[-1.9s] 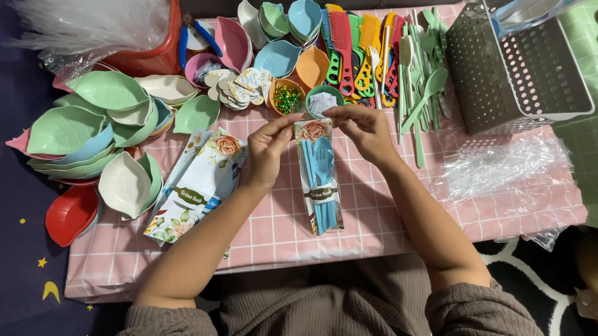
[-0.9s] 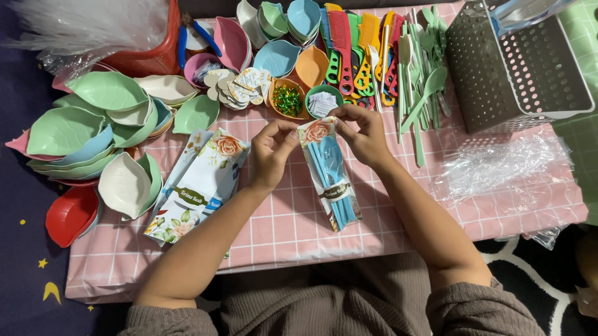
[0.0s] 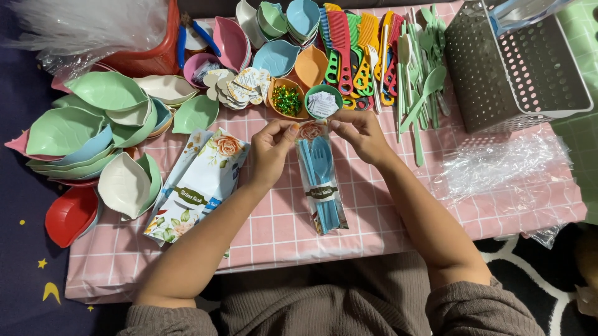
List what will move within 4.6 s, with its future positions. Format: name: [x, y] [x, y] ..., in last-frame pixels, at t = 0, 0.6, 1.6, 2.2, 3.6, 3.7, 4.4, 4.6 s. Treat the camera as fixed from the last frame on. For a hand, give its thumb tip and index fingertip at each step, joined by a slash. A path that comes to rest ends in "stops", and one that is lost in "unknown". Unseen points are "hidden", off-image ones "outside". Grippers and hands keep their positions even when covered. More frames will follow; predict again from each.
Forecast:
left hand: [296, 126]/[301, 127] [294, 127]/[303, 110] [287, 118]/[288, 114] [300, 129]/[300, 122] [296, 126]/[294, 123] [297, 124]/[295, 121] [300, 127]/[307, 127] [302, 126]/[307, 124]

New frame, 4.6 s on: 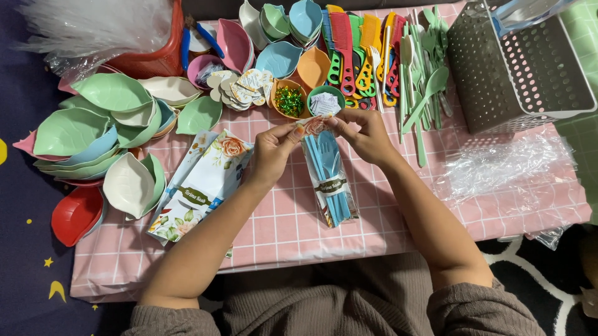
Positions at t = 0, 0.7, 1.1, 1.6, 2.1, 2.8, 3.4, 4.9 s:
wrapped blue cutlery set: [328, 173] [326, 177] [313, 175] [333, 150] [410, 78] outside outside outside
left hand: [304, 126]/[310, 125] [304, 131]/[308, 129] [297, 125]/[301, 123] [311, 134]/[313, 141] [314, 145]/[318, 143] [316, 148]/[321, 145] [317, 146]/[323, 145] [326, 150]/[328, 150]
right hand: [327, 118]/[329, 132] [329, 123]/[331, 136] [324, 129]/[325, 136] [349, 104]/[348, 113] [466, 47]/[456, 59] outside outside [365, 113]/[364, 127]

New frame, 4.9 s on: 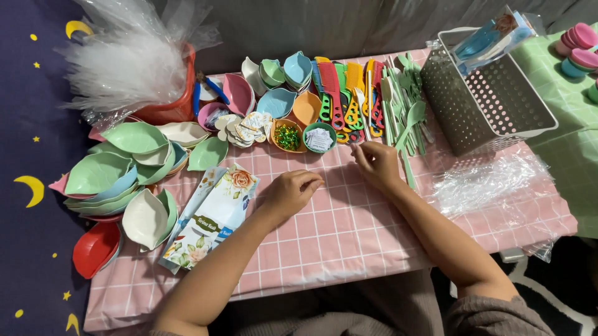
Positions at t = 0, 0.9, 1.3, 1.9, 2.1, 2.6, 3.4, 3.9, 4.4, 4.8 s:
rose floral card with dark green label: [214, 217] [230, 222] [223, 209] [264, 174] [318, 160] [324, 151] [327, 158] [329, 155] [318, 155] [321, 154]
left hand: [319, 180]/[321, 180] [247, 235]/[224, 178] [240, 210]/[209, 167] [282, 192]/[251, 156] [324, 180]/[311, 145] [320, 153]/[313, 152] [325, 158]/[318, 169] [324, 167]/[315, 148] [311, 159]/[301, 132] [317, 160]/[326, 152]
right hand: [353, 145]/[353, 157] [349, 153]/[351, 166] [350, 151]/[351, 163] [344, 156]/[346, 167] [323, 167]/[323, 172] [321, 138]/[323, 143] [337, 133]/[335, 144] [350, 122]/[341, 133] [411, 124]/[426, 100] [420, 123]/[417, 104]

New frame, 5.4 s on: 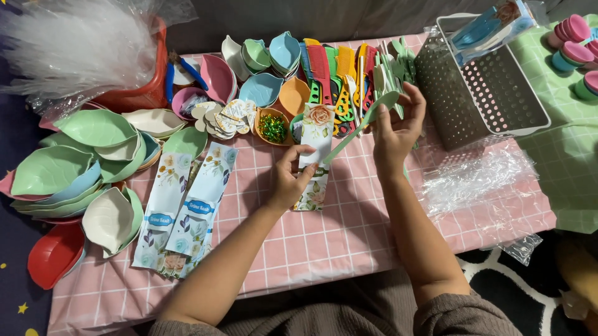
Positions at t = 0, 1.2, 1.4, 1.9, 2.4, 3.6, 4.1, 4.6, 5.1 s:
rose floral card with dark green label: [314, 157] [318, 160] [319, 160] [321, 156] [316, 152] [309, 145] stops
green plastic spoon: [362, 126] [333, 139] [336, 138] [337, 143] [324, 149] [316, 145] stops
green plastic spoon: [399, 160] [399, 160] [399, 160] [399, 160] [399, 160] hidden [380, 156] [380, 162] [371, 166]
left hand: [318, 165]/[315, 153] [323, 172]/[320, 155] [323, 176]/[321, 153] [326, 173]/[327, 155] [323, 169]/[321, 150] [316, 163]/[310, 143] stops
right hand: [382, 105]/[406, 86] [350, 119]/[347, 106] [353, 118]/[352, 107] [353, 113]/[350, 113] [342, 116]/[336, 109] [391, 120]/[400, 107] [393, 120]/[387, 116] [390, 119]/[396, 121] [394, 120]/[400, 118]

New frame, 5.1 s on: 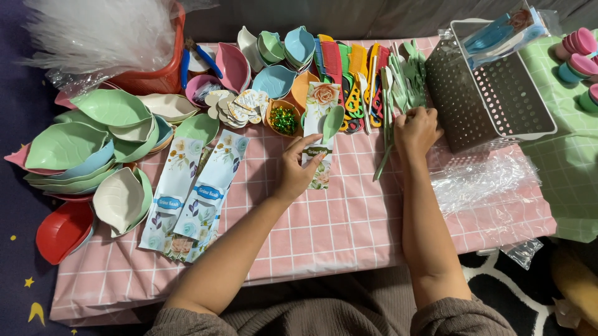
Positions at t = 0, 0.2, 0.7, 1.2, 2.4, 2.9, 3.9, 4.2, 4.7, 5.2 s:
rose floral card with dark green label: [319, 137] [320, 137] [327, 143] [332, 155] [334, 150] [331, 148] [324, 142] stops
green plastic spoon: [326, 140] [326, 140] [335, 146] [334, 154] [335, 157] [332, 156] [327, 140] stops
green plastic fork: [413, 105] [419, 94] [403, 98] [378, 113] [344, 136] [333, 139] [329, 133] stops
green chopstick: hidden hidden hidden hidden hidden hidden hidden [386, 108] [389, 108] [431, 100]
left hand: [323, 154]/[323, 135] [324, 154]/[323, 134] [331, 163]/[325, 131] [332, 171]/[328, 136] [331, 162]/[337, 133] [338, 171]/[335, 131] [327, 161]/[326, 131] stops
right hand: [403, 119]/[408, 118] [413, 105]/[419, 102] [404, 96]/[463, 86] [383, 106]/[429, 80] [352, 121]/[366, 91] [332, 135]/[342, 106] [392, 121]/[382, 112] [385, 126]/[391, 120] [386, 121]/[389, 118] [430, 102]/[431, 94]

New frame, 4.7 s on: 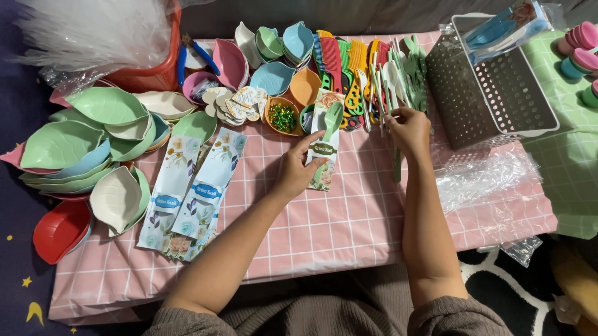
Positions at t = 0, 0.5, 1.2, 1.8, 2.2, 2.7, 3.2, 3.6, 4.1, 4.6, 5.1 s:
rose floral card with dark green label: [323, 140] [324, 140] [325, 141] [326, 140] [326, 141] [328, 145] [330, 147] [331, 145] [331, 146] [334, 150] [336, 152]
green plastic spoon: [327, 138] [328, 139] [328, 140] [329, 140] [328, 140] [332, 142] [332, 146] [332, 145] [333, 146] [339, 150] [341, 152]
green plastic fork: [329, 131] [330, 131] [330, 132] [330, 133] [330, 133] [334, 136] [335, 139] [334, 139] [336, 139] [342, 143] [344, 145]
green chopstick: [389, 105] [432, 97] [391, 105] [388, 105] [387, 100] [381, 92] [362, 102] [355, 112] [354, 110] [357, 125] [351, 134]
green chopstick: hidden hidden [379, 94] [380, 101] [376, 98] [387, 110] [370, 116] [365, 119] [365, 119] [380, 115] [377, 116]
right hand: [386, 118]/[389, 115] [430, 98]/[432, 91] [381, 108]/[388, 108] [390, 103]/[389, 108] [382, 117]/[387, 118] [373, 112]/[374, 103] [346, 120]/[352, 112] [348, 121]/[350, 119] [350, 116]/[356, 103] [360, 110]/[385, 93] [355, 111]/[375, 81]

